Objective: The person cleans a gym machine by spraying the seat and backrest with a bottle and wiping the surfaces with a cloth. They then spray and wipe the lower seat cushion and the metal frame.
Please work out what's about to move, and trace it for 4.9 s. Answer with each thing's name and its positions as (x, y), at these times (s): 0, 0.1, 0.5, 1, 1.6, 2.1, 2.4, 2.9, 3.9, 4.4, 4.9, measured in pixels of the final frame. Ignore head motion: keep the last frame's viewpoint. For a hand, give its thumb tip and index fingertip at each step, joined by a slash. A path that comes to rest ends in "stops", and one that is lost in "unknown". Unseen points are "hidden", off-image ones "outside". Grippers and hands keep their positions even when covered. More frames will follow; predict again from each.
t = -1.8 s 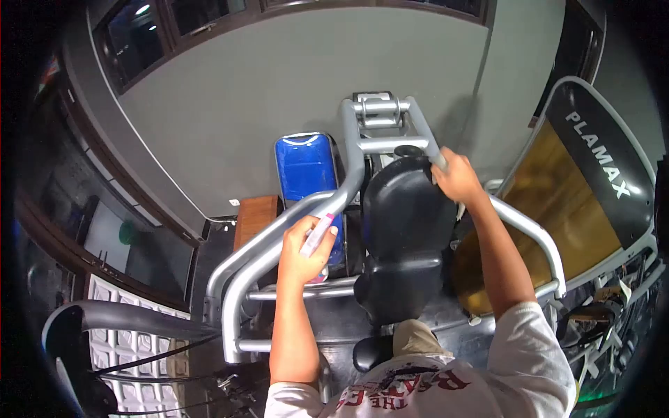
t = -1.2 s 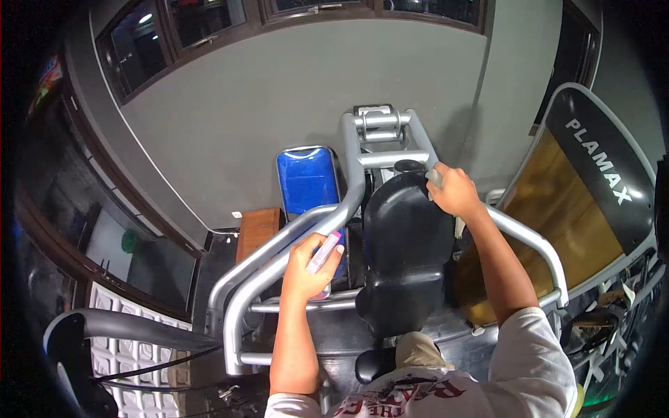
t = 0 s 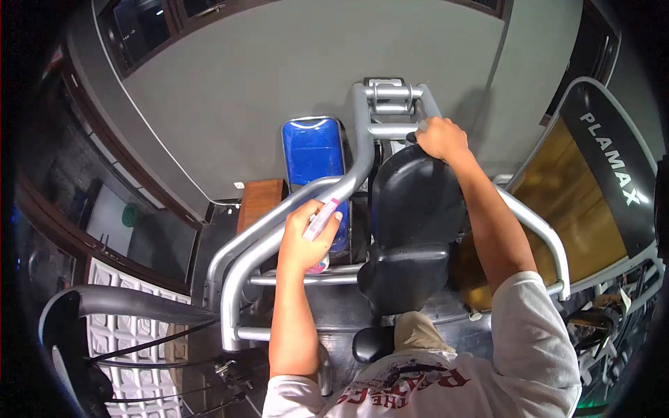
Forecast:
clear spray bottle with pink nozzle: (320, 222) (322, 222) (326, 221) (319, 219) (317, 219) (316, 218) (318, 217) (317, 217) (320, 219) (331, 219) (299, 213)
grey cleaning cloth: (422, 126) (425, 134) (411, 124) (406, 128) (408, 137) (400, 144) (413, 145) (433, 148) (451, 178) (411, 140) (367, 230)
left hand: (338, 217)/(331, 221) (339, 216)/(331, 219) (345, 214)/(336, 215) (338, 212)/(331, 215) (333, 211)/(327, 214) (331, 210)/(324, 211) (333, 210)/(325, 212) (332, 211)/(324, 215) (336, 212)/(328, 213) (349, 213)/(340, 212) (313, 205)/(305, 207)
right hand: (421, 134)/(431, 128) (420, 139)/(434, 135) (410, 121)/(422, 129) (406, 129)/(416, 131) (407, 141)/(418, 143) (396, 145)/(410, 144) (385, 137)/(398, 140) (378, 145)/(391, 143) (440, 124)/(452, 129) (413, 141)/(422, 141) (365, 249)/(364, 243)

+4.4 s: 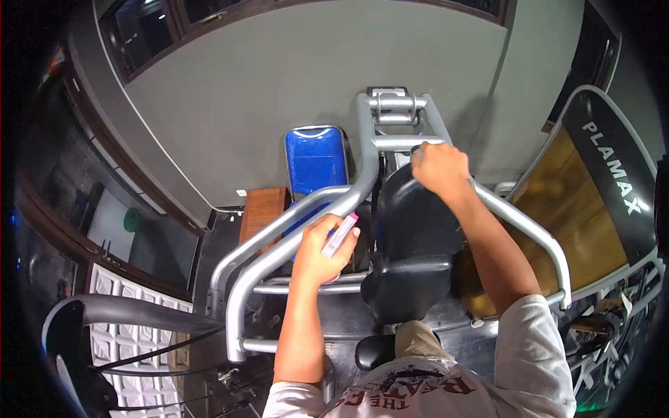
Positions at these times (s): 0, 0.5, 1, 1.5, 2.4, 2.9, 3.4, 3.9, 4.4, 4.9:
clear spray bottle with pink nozzle: (339, 237) (306, 229) (312, 232) (316, 230) (319, 231) (314, 231) (321, 231) (323, 231) (327, 234) (338, 240)
grey cleaning cloth: (417, 156) (371, 242) (462, 162) (460, 173) (413, 169) (422, 165) (437, 161) (450, 156) (461, 162) (481, 217)
left hand: (357, 231)/(348, 230) (319, 222)/(312, 224) (329, 225)/(320, 229) (331, 224)/(323, 225) (333, 223)/(325, 225) (327, 222)/(320, 224) (334, 223)/(325, 226) (339, 222)/(330, 225) (343, 227)/(333, 230) (355, 235)/(346, 238)
right hand: (419, 157)/(428, 156) (369, 261)/(368, 255) (397, 163)/(410, 159) (394, 159)/(403, 151) (420, 169)/(412, 162) (418, 166)/(418, 161) (430, 160)/(429, 154) (440, 155)/(446, 150) (451, 155)/(454, 151) (459, 158)/(464, 156)

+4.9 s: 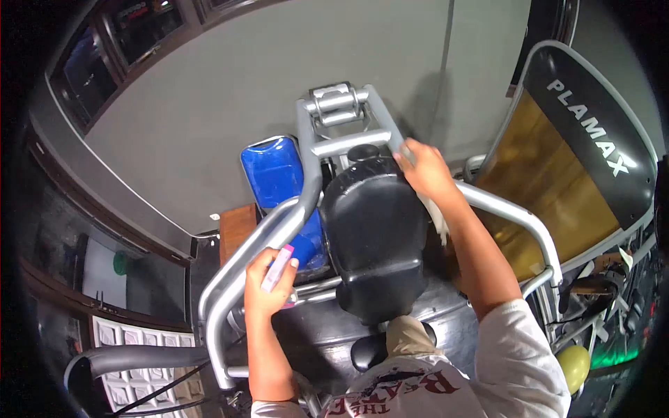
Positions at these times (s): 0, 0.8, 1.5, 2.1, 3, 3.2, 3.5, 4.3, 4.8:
clear spray bottle with pink nozzle: (277, 270) (282, 270) (308, 267) (318, 266) (330, 262) (332, 263) (328, 264) (323, 266) (323, 266)
grey cleaning cloth: (435, 214) (435, 189) (435, 173) (439, 215) (434, 242) (433, 235) (433, 251) (438, 232) (439, 229)
left hand: (293, 262)/(285, 266) (297, 258)/(293, 261) (323, 256)/(316, 261) (333, 256)/(323, 263) (343, 256)/(333, 258) (346, 256)/(336, 260) (342, 256)/(333, 261) stops
right hand: (397, 154)/(404, 150) (424, 178)/(428, 177) (429, 171)/(429, 173) (434, 207)/(433, 209) (430, 234)/(428, 236) (429, 226)/(426, 230) (428, 243)/(426, 244) (432, 224)/(432, 225) (432, 220)/(431, 221)

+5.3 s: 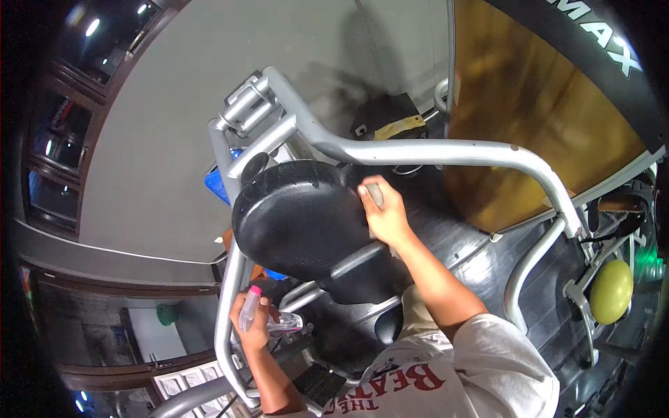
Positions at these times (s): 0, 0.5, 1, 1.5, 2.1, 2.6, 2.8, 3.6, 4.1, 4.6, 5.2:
clear spray bottle with pink nozzle: (251, 310) (249, 312) (243, 314) (241, 317) (233, 320) (236, 323) (235, 327) (230, 331) (225, 329) (218, 324) (207, 318)
grey cleaning cloth: (374, 194) (362, 175) (352, 168) (349, 168) (351, 197) (327, 173) (305, 155) (266, 154) (233, 181) (224, 197) (230, 237)
left hand: (264, 296)/(261, 301) (259, 300)/(259, 304) (253, 304)/(254, 304) (253, 306)/(251, 308) (245, 307)/(244, 310) (249, 311)/(245, 313) (248, 315)/(243, 318) (241, 321)/(231, 319) (231, 317)/(225, 318) (221, 316)/(217, 317) (206, 312)/(206, 312)
right hand: (359, 187)/(363, 183) (347, 168)/(352, 164) (334, 163)/(339, 158) (331, 165)/(335, 160) (333, 188)/(338, 179) (309, 174)/(317, 165) (292, 159)/(301, 154) (257, 161)/(266, 150) (228, 186)/(235, 173) (225, 205)/(226, 191) (229, 237)/(223, 227)

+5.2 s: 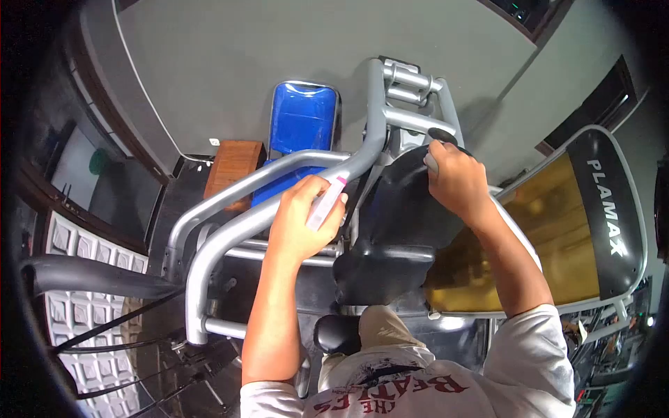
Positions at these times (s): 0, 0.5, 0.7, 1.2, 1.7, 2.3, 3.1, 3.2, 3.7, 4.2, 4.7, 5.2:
clear spray bottle with pink nozzle: (326, 204) (321, 204) (321, 205) (319, 200) (314, 199) (329, 200) (316, 199) (327, 201) (339, 212) (355, 223) (384, 232) (453, 210)
grey cleaning cloth: (431, 163) (403, 168) (447, 190) (446, 180) (400, 211) (466, 141) (463, 205) (461, 220) (493, 166) (448, 248) (464, 238) (477, 231)
left hand: (341, 197)/(332, 197) (340, 197)/(329, 197) (338, 196)/(329, 196) (335, 193)/(324, 192) (330, 193)/(319, 192) (344, 194)/(334, 194) (334, 195)/(322, 200) (346, 196)/(334, 199) (359, 208)/(349, 209) (375, 220)/(366, 221) (399, 232)/(391, 231) (463, 215)/(449, 217)
right hand: (433, 163)/(434, 152) (415, 173)/(412, 167) (382, 169)/(385, 161) (395, 168)/(394, 158) (363, 215)/(366, 216) (457, 137)/(464, 131) (482, 143)/(487, 146) (485, 173)/(487, 178) (489, 153)/(489, 158) (474, 213)/(466, 213) (469, 230)/(468, 227) (473, 227)/(480, 223)

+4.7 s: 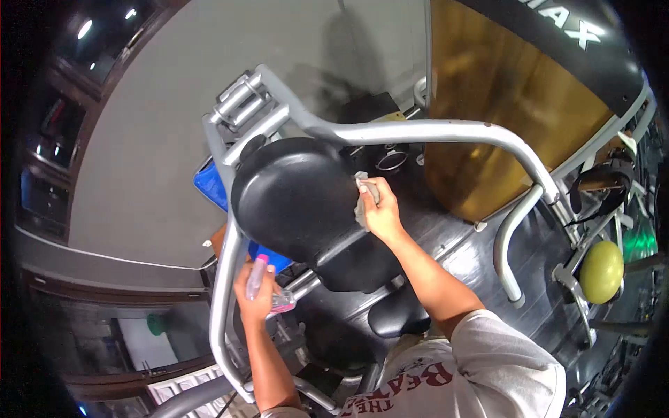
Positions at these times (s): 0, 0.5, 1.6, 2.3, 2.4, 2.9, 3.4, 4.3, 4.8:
clear spray bottle with pink nozzle: (257, 279) (287, 218) (289, 218) stops
grey cleaning cloth: (365, 199) (366, 184) (358, 168) (357, 180) (348, 160) (360, 176) (372, 193) (379, 211) (370, 186)
left hand: (270, 268)/(267, 270) (305, 208)/(302, 217) (307, 205)/(301, 213) stops
right hand: (362, 187)/(362, 184) (359, 184)/(362, 174) (356, 168)/(352, 156) (355, 180)/(352, 169) (347, 160)/(345, 152) (354, 166)/(351, 159) (368, 190)/(365, 183) (375, 201)/(374, 200) (366, 187)/(364, 180)

